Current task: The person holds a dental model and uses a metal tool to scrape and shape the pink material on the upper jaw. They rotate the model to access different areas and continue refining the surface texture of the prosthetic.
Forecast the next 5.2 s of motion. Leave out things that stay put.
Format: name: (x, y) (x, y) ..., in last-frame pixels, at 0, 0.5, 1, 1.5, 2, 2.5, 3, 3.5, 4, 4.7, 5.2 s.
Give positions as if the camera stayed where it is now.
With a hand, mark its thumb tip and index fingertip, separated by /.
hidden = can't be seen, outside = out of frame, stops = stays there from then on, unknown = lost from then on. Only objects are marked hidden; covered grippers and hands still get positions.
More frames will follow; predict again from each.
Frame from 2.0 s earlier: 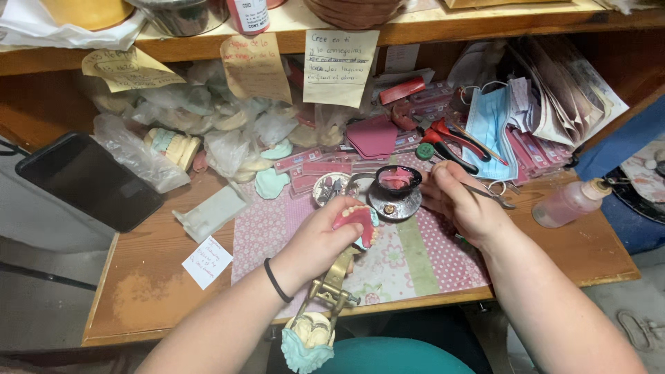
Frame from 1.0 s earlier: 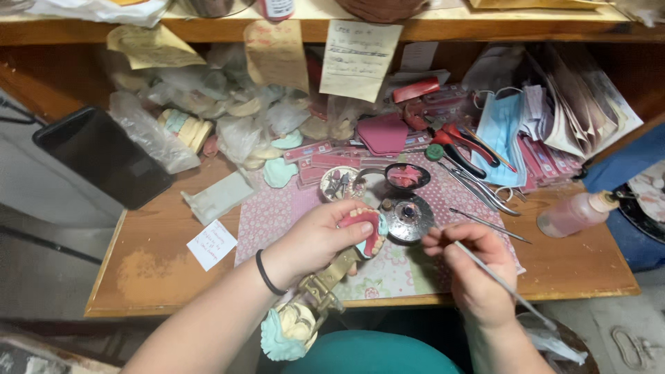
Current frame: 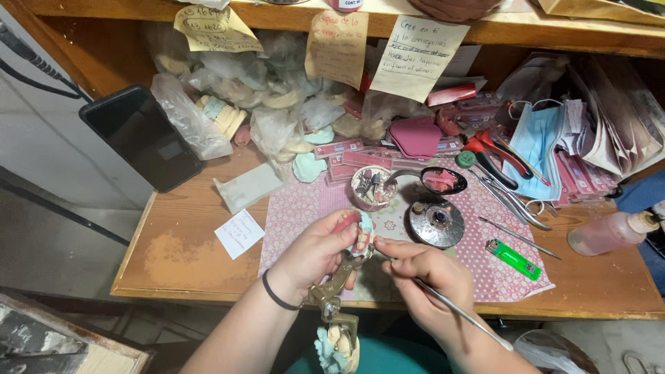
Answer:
dental model on brass articulator: (335, 285) (332, 286) (330, 287) (328, 287) (329, 285) (331, 285) (339, 276) (349, 270) (369, 258) (365, 262) (364, 263)
long metal wax spatula: (443, 298) (441, 293) (431, 273) (431, 273) (436, 282) (437, 300) (443, 255) (472, 275) (508, 277) (452, 313) (469, 283)
left hand: (359, 230)/(367, 224) (358, 230)/(369, 229) (360, 230)/(370, 236) (360, 230)/(368, 237) (357, 229)/(363, 237) (358, 228)/(367, 228) (350, 218)/(355, 213) (365, 226)/(355, 186) (362, 237)/(406, 220) (361, 241)/(400, 227) (362, 244)/(398, 228)
right hand: (388, 270)/(397, 274) (386, 269)/(400, 274) (390, 266)/(407, 265) (389, 266)/(404, 266) (387, 269)/(403, 268) (383, 270)/(396, 278) (412, 246)/(421, 244) (426, 250)/(436, 249) (442, 262)/(461, 259) (399, 269)/(408, 273) (405, 265)/(419, 267)

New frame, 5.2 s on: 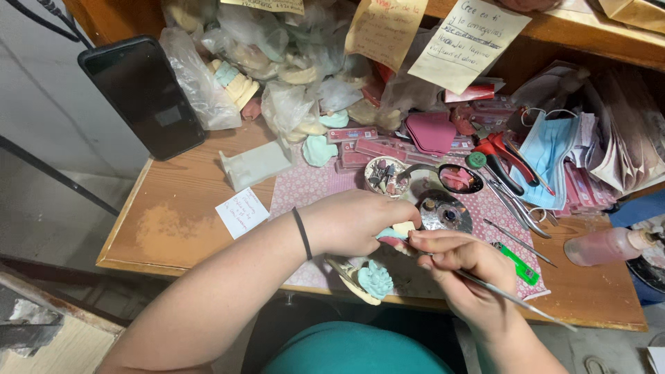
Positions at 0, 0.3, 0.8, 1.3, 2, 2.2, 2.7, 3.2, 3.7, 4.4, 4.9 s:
dental model on brass articulator: (372, 258) (371, 258) (369, 260) (368, 258) (374, 256) (372, 258) (369, 258) (365, 258) (366, 255) (353, 244) (351, 252)
long metal wax spatula: (490, 289) (496, 266) (489, 236) (488, 243) (512, 251) (487, 253) (478, 244) (472, 235) (475, 271) (493, 259) (487, 246)
left hand: (372, 238)/(411, 225) (370, 234)/(410, 227) (378, 240)/(404, 231) (373, 237)/(408, 225) (365, 230)/(411, 227) (385, 240)/(411, 235) (382, 245)/(410, 236) (377, 246)/(409, 237) (378, 242)/(407, 232) (399, 216)/(407, 193) (394, 189)/(396, 173)
right hand: (423, 264)/(438, 268) (424, 256)/(439, 260) (422, 247)/(440, 247) (420, 245)/(434, 246) (454, 239)/(473, 235) (436, 248)/(451, 247) (427, 247)/(445, 245) (415, 247)/(435, 241) (418, 259)/(435, 260) (463, 237)/(465, 237) (448, 221)/(458, 222)

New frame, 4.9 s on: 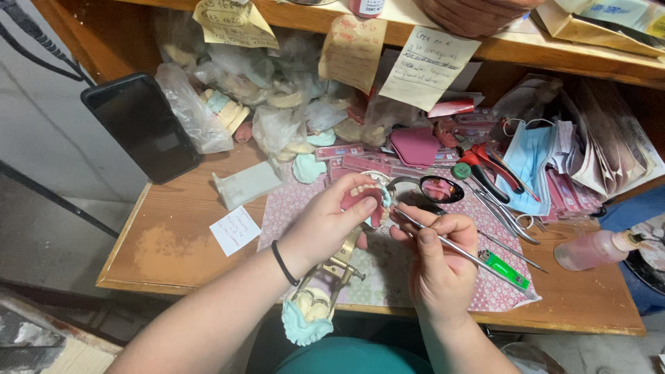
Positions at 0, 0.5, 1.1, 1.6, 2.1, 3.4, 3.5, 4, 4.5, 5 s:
dental model on brass articulator: (338, 265) (341, 274) (334, 280) (332, 278) (334, 281) (331, 286) (332, 286) (331, 285) (336, 288) (349, 266)
long metal wax spatula: (463, 252) (450, 260) (423, 303) (439, 275) (450, 278) (436, 255) (437, 256) (439, 264) (464, 252) (505, 224)
left hand: (375, 203)/(378, 187) (355, 214)/(363, 209) (367, 251)/(355, 200) (372, 246)/(352, 203) (368, 251)/(362, 208) (370, 260)/(369, 213) (371, 258)/(369, 213) (372, 256)/(367, 214) (382, 258)/(370, 205) (370, 227)/(347, 178)
right hand: (425, 230)/(435, 231) (406, 242)/(421, 242) (379, 259)/(398, 266) (391, 243)/(407, 246) (390, 248)/(405, 252) (397, 250)/(413, 249) (397, 250)/(414, 250) (394, 250)/(410, 250) (439, 244)/(441, 248) (509, 235)/(520, 227)

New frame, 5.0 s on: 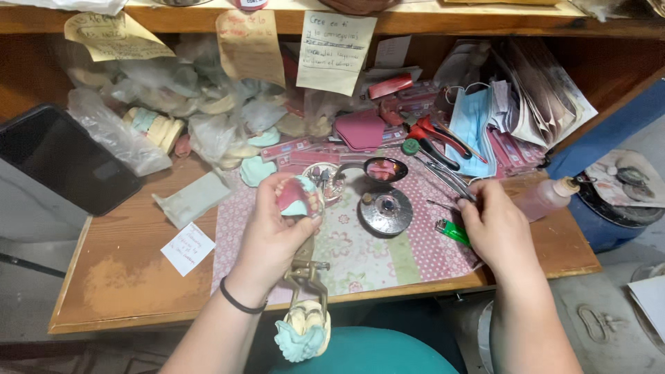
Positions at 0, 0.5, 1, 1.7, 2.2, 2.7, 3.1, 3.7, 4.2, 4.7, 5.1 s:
dental model on brass articulator: (302, 265) (308, 249) (296, 245) (286, 220) (284, 221) (288, 223) (297, 226) stops
long metal wax spatula: (457, 192) (445, 198) stops
left hand: (317, 222)/(287, 176) (314, 207)/(306, 164) (296, 203)/(291, 159) (283, 194)/(275, 165) (280, 199)/(275, 174) (284, 200)/(278, 178) (277, 196)/(289, 176) (278, 197)/(300, 183) (285, 213)/(294, 186) (280, 214)/(293, 189) (279, 215)/(292, 190)
right hand: (461, 203)/(470, 193) (389, 229)/(387, 222) (299, 191)/(303, 177) (268, 209)/(291, 171) (273, 208)/(288, 173) (278, 208)/(287, 177) (304, 200)/(310, 171) (306, 223)/(335, 206) (308, 230)/(333, 214) stops

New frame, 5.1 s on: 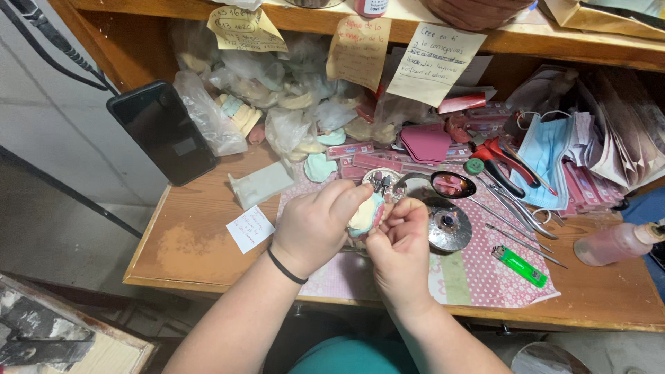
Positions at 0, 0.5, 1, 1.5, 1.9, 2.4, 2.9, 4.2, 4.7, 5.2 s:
dental model on brass articulator: (362, 224) (367, 223) (385, 230) (367, 248) (363, 247) (363, 250) stops
long metal wax spatula: (509, 223) (509, 223) (511, 219) (584, 232) (475, 270) (462, 249) (440, 223) (462, 217) (461, 217) (463, 273)
left hand: (346, 210)/(366, 187) (362, 206)/(370, 180) (397, 230)/(402, 192) (409, 240)/(420, 217) (392, 239)/(399, 225) (379, 238)/(400, 218) (383, 249)/(396, 222) (376, 260)/(399, 228) (375, 258)/(399, 228) (381, 249)/(399, 232)
right hand: (372, 232)/(396, 218) (528, 215)/(528, 211) (531, 237)/(528, 221) (542, 224)/(538, 223) (417, 250)/(424, 252) (411, 242)/(418, 245) (397, 233)/(411, 231) (414, 234)/(429, 229) (407, 235)/(423, 233) (409, 255)/(420, 256)

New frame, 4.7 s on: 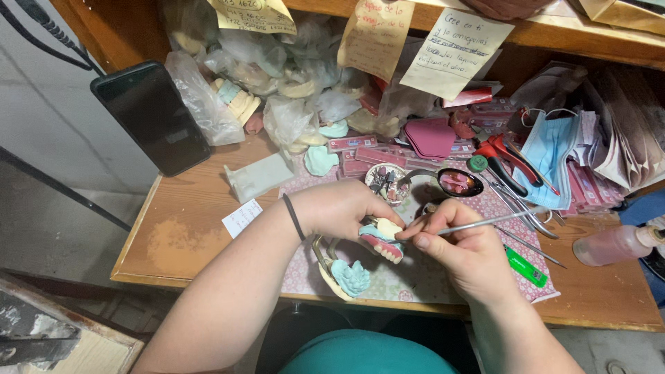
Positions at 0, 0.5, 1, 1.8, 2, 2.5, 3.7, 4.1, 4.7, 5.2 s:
dental model on brass articulator: (362, 255) (361, 254) (346, 244) (350, 251) (348, 250) (342, 251) (336, 266) (338, 264) (337, 260) (340, 242)
long metal wax spatula: (474, 224) (476, 284) (496, 255) (481, 239) (475, 237) (468, 239) (458, 219) (469, 246) (457, 272) (402, 230)
left hand: (379, 262)/(404, 230) (386, 253)/(404, 234) (402, 227)/(412, 202) (377, 188)/(377, 184) (371, 184)/(368, 170) (362, 180)/(366, 181) (360, 199)/(379, 225) (362, 198)/(376, 226) (364, 194)/(370, 193) (357, 202)/(351, 159)
right hand: (413, 240)/(430, 238) (416, 261)/(428, 262) (455, 232)/(464, 230) (442, 218)/(451, 216) (435, 216)/(445, 214) (419, 210)/(430, 212) (416, 217)/(428, 216) (416, 234)/(432, 232) (406, 243)/(422, 244) (368, 196)/(399, 201)

